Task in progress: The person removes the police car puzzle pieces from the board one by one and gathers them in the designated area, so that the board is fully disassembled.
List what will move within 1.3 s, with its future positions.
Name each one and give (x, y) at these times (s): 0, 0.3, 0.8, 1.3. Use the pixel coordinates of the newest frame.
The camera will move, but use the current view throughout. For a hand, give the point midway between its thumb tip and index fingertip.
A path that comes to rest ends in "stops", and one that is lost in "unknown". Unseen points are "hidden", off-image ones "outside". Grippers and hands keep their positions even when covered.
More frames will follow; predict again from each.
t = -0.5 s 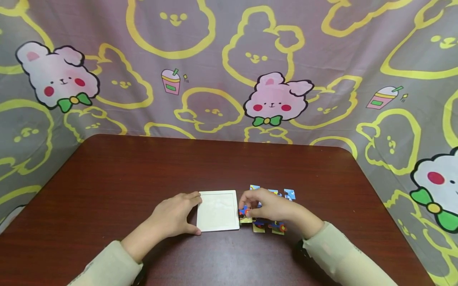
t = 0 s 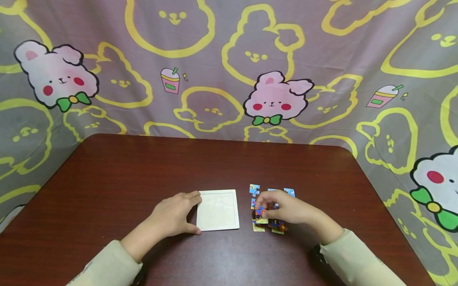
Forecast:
blue, red and yellow puzzle piece: (261, 216) (273, 218) (288, 223) hidden
right hand: (259, 215) (271, 217) (286, 220) unknown

